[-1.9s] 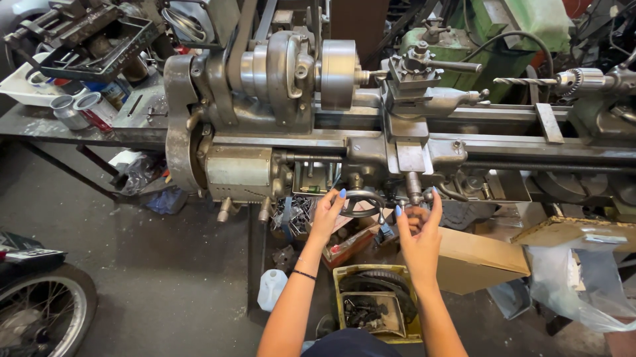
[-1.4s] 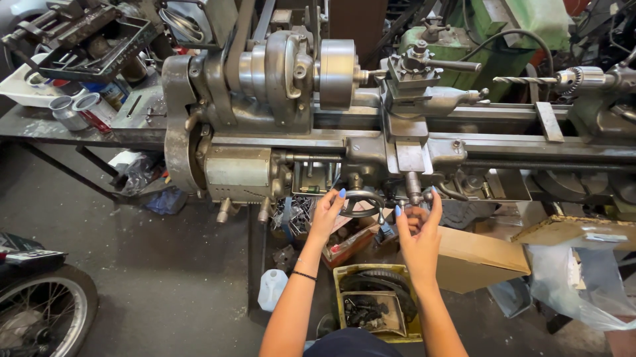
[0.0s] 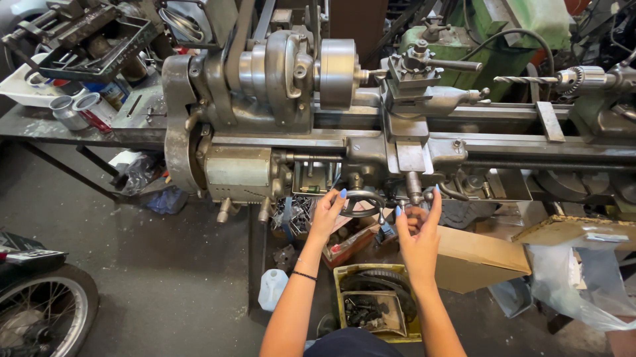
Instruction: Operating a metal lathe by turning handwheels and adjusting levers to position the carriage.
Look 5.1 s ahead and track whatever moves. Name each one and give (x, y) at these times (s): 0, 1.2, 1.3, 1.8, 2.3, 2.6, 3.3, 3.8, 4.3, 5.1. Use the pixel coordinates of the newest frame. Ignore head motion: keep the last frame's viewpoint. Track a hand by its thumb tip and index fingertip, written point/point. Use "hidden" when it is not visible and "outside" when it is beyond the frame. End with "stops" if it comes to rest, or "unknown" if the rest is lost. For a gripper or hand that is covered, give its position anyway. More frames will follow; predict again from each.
right hand: (401, 213)/(438, 191) (388, 211)/(397, 196) (376, 211)/(384, 195) (373, 204)/(379, 197) stops

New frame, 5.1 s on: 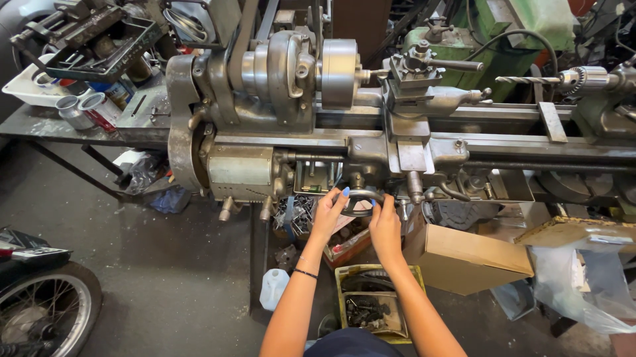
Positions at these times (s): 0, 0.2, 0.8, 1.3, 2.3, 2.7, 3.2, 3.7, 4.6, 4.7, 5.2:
right hand: (375, 206)/(380, 198) (375, 205)/(380, 198) (376, 205)/(380, 198) (379, 198)/(380, 197) (360, 194)/(366, 190) stops

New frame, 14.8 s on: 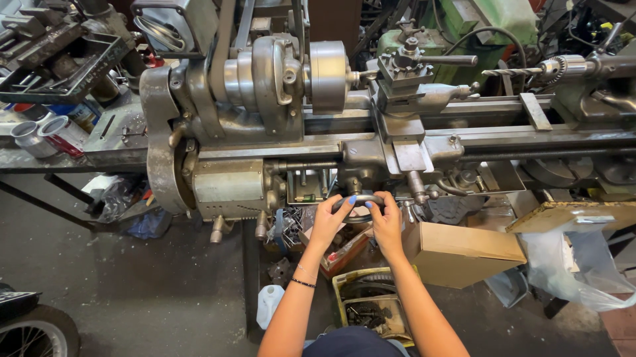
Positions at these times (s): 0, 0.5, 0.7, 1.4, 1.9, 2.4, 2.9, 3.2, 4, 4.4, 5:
left hand: (357, 199)/(348, 214) (359, 198)/(349, 214) (359, 197)/(350, 214) (359, 198)/(350, 213) (359, 198)/(351, 213) (359, 199)/(351, 213) (359, 198)/(351, 213) (360, 199)/(350, 214) (358, 199)/(349, 214) (359, 199)/(351, 214) (346, 204)/(340, 199)
right hand: (368, 200)/(372, 199) (369, 201)/(372, 199) (368, 200)/(371, 199) (369, 201)/(372, 199) (369, 201)/(372, 199) (369, 201)/(372, 199) (369, 201)/(372, 199) (369, 201)/(372, 200) (369, 201)/(372, 199) (369, 200)/(373, 199) (356, 208)/(360, 188)

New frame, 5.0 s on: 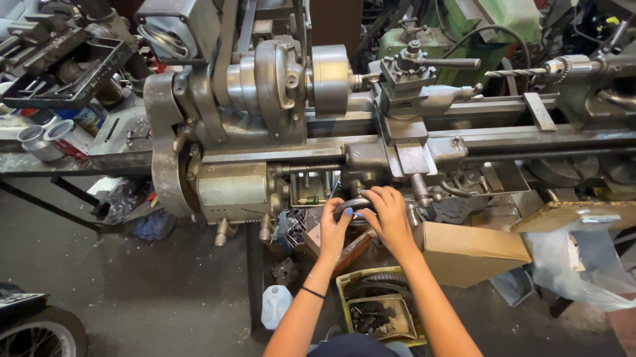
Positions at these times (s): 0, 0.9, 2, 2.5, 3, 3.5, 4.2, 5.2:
left hand: (350, 207)/(344, 202) (331, 208)/(343, 198) (336, 210)/(356, 202) stops

